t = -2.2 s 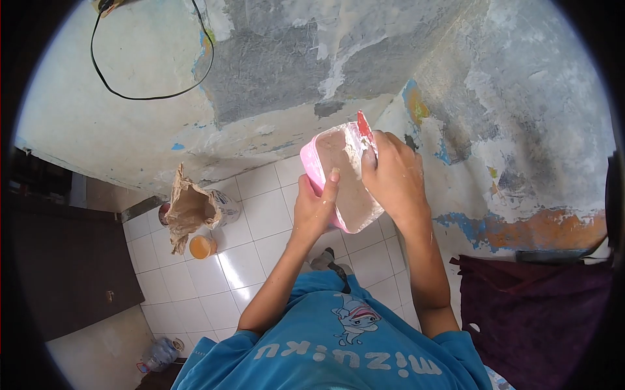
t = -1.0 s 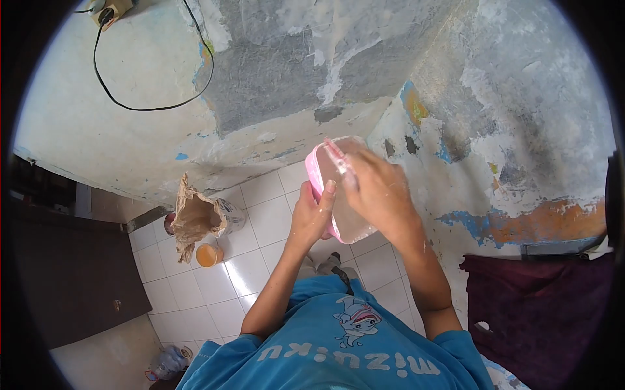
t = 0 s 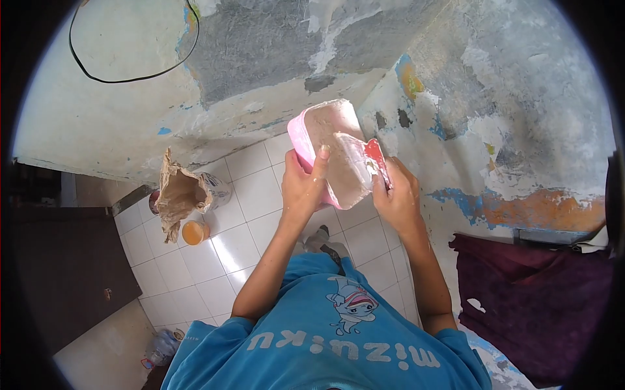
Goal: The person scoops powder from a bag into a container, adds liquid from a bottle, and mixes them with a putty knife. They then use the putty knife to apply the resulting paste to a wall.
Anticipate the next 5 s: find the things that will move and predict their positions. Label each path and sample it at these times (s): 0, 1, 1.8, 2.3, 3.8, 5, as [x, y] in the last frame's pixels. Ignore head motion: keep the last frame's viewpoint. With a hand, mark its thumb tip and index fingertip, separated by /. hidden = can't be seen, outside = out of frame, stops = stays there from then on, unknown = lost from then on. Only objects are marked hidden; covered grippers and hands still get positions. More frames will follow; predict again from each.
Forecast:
pink rectangular plastic container: [330, 154] [333, 146] [374, 148] [373, 166] [338, 153] [328, 170]
red-handled putty knife: [370, 159] [329, 145] [398, 141] [382, 144] [343, 149] [352, 162]
left hand: [326, 149]/[307, 154] [304, 136]/[309, 138] [354, 138]/[354, 144] [359, 158]/[358, 163] [319, 144]/[319, 152] [312, 162]/[312, 167]
right hand: [376, 176]/[375, 163] [342, 161]/[339, 152] [405, 158]/[406, 149] [388, 158]/[387, 150] [351, 162]/[351, 156] [360, 177]/[364, 167]

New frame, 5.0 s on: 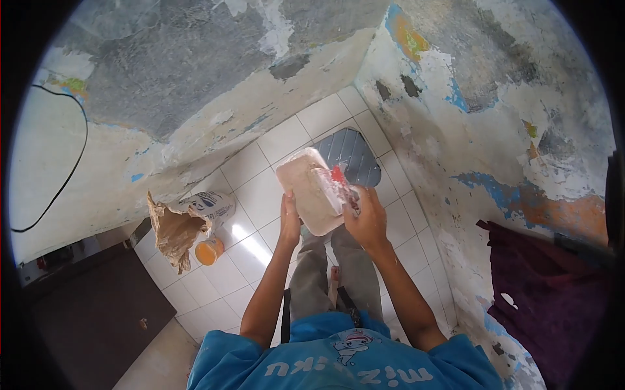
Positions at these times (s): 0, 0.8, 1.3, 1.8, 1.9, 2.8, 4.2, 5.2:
pink rectangular plastic container: [313, 191] [299, 182] [298, 177] [305, 175] [305, 175] [308, 176] [313, 176] [303, 169]
red-handled putty knife: [338, 184] [316, 175] [316, 168] [330, 166] [330, 165] [333, 166] [335, 166] [322, 159]
small clear bottle: hidden [342, 185] [340, 202] [336, 201] [334, 201] [333, 201] [341, 205] [355, 179]
left hand: [287, 190]/[295, 187] [277, 183]/[284, 176] [275, 180]/[283, 172] [285, 178]/[293, 171] [285, 178]/[293, 171] [288, 180]/[295, 172] [291, 180]/[301, 174] [278, 171]/[288, 166]
right hand: [353, 203]/[357, 188] [337, 193]/[345, 174] [338, 213]/[345, 190] [332, 214]/[340, 191] [332, 213]/[340, 190] [330, 213]/[340, 192] [337, 217]/[343, 193] [349, 187]/[360, 169]

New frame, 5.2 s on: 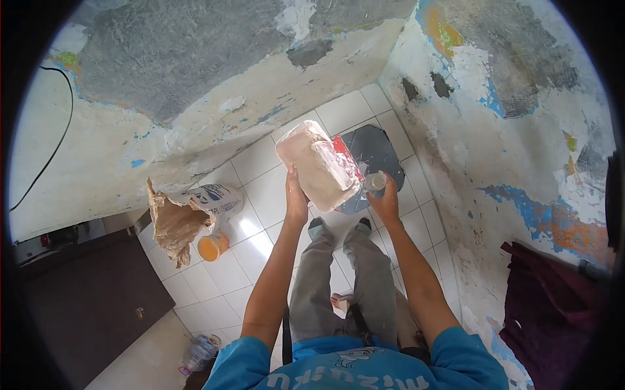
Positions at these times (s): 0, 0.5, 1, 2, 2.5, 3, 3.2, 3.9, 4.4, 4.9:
pink rectangular plastic container: [317, 166] [328, 173] [314, 179] [367, 163] [420, 183] [367, 188] [332, 193] [343, 233] [326, 228] [326, 225]
red-handled putty knife: [341, 156] [359, 166] [311, 138] [403, 142] [458, 168] [348, 132] [323, 215] [313, 195] [274, 273] [260, 292]
left hand: [288, 165]/[300, 161] [298, 169]/[307, 164] [254, 177]/[285, 164] [292, 159]/[325, 147] [367, 187]/[373, 171] [256, 198]/[317, 164] [224, 198]/[298, 163] [252, 230]/[311, 199] [226, 244]/[292, 190] [226, 250]/[289, 189]
right hand: [369, 192]/[383, 171] [367, 184]/[376, 160] [340, 177]/[342, 152] [430, 197]/[426, 158] [476, 205]/[470, 172] [397, 182]/[374, 127] [369, 245]/[359, 198] [337, 236]/[333, 189] [303, 314]/[302, 264] [298, 332]/[304, 285]

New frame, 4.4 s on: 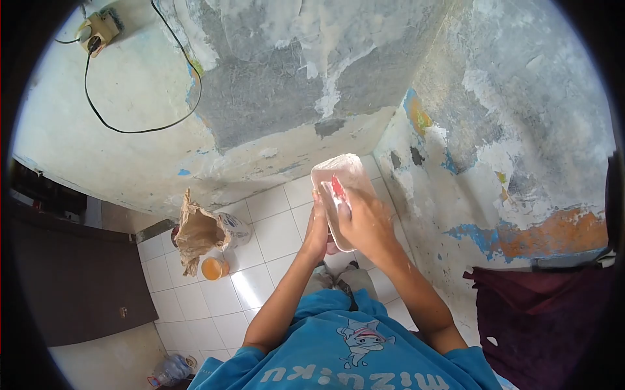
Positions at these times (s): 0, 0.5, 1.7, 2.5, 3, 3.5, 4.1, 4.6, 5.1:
pink rectangular plastic container: [345, 201] [345, 198] [329, 199] [338, 200] [333, 198] [340, 209] [341, 212] [330, 209] [330, 209]
red-handled putty knife: [337, 192] [338, 188] [340, 187] [317, 194] [338, 193] [344, 182] [333, 209] [334, 196] [320, 212]
left hand: [313, 192]/[328, 192] [314, 193]/[328, 189] [307, 201]/[317, 201] [306, 197]/[317, 198] [304, 199]/[317, 197] [306, 203]/[323, 202] [310, 206]/[328, 207] [301, 206]/[320, 203] [301, 206]/[318, 210]
right hand: [344, 205]/[344, 192] [346, 200]/[348, 189] [348, 200]/[346, 184] [327, 201]/[324, 194] [351, 203]/[347, 195] [356, 192]/[352, 178] [346, 215]/[346, 207] [344, 210]/[341, 194] [330, 221]/[327, 210]

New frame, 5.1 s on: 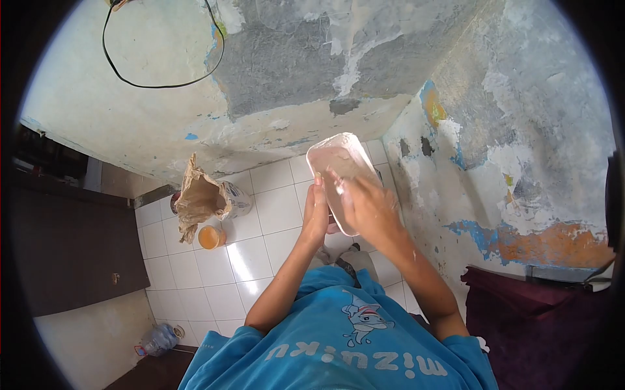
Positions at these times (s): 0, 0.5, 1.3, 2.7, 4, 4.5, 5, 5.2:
pink rectangular plastic container: [345, 182] [346, 187] [342, 184] [326, 180] [331, 175] [331, 180] [337, 184] [332, 179]
red-handled putty knife: [337, 183] [349, 160] [353, 156] [334, 174] [325, 172] [324, 179] [327, 155] [332, 175]
left hand: [316, 176]/[331, 183] [312, 179]/[329, 184] [311, 173]/[329, 182] [300, 167]/[316, 179] [302, 174]/[323, 177] [298, 177]/[319, 179] [306, 175]/[323, 178] [301, 174]/[318, 177]
right hand: [347, 193]/[344, 182] [360, 173]/[355, 156] [360, 170]/[356, 155] [340, 181]/[338, 169] [340, 183]/[335, 173] [337, 188]/[332, 176] [337, 167]/[336, 155] [341, 188]/[339, 174]

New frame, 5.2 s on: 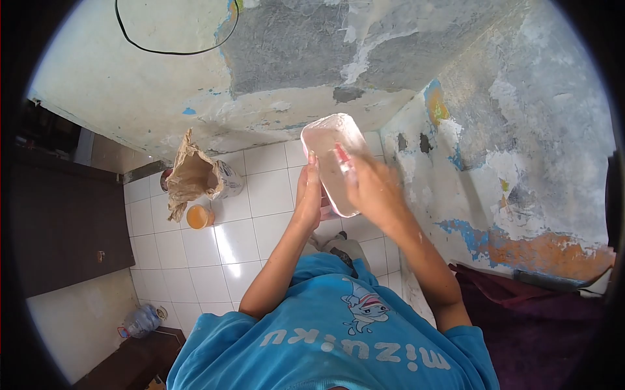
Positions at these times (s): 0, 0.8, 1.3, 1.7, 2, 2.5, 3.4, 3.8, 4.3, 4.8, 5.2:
pink rectangular plastic container: [339, 164] [338, 162] [331, 158] [335, 156] [338, 160] [337, 178] [323, 172] [328, 169] [364, 165] [399, 170] [406, 172]
red-handled putty knife: [343, 159] [325, 149] [344, 141] [345, 133] [333, 153] [348, 141] [324, 173] [348, 151] [360, 162] [407, 140] [424, 147]
left hand: [310, 155]/[323, 161] [309, 150]/[326, 161] [306, 148]/[321, 158] [310, 149]/[324, 158] [310, 155]/[328, 160] [300, 166]/[315, 161] [288, 169]/[304, 161] [296, 163]/[310, 157] [335, 155]/[346, 155] [377, 159]/[372, 159] [388, 164]/[381, 164]
right hand: [351, 173]/[349, 159] [336, 155]/[333, 139] [353, 152]/[350, 136] [358, 150]/[357, 138] [344, 167]/[343, 157] [359, 157]/[356, 141] [335, 187]/[333, 178] [359, 166]/[357, 155] [372, 168]/[371, 156] [416, 162]/[412, 150] [431, 160]/[428, 148]

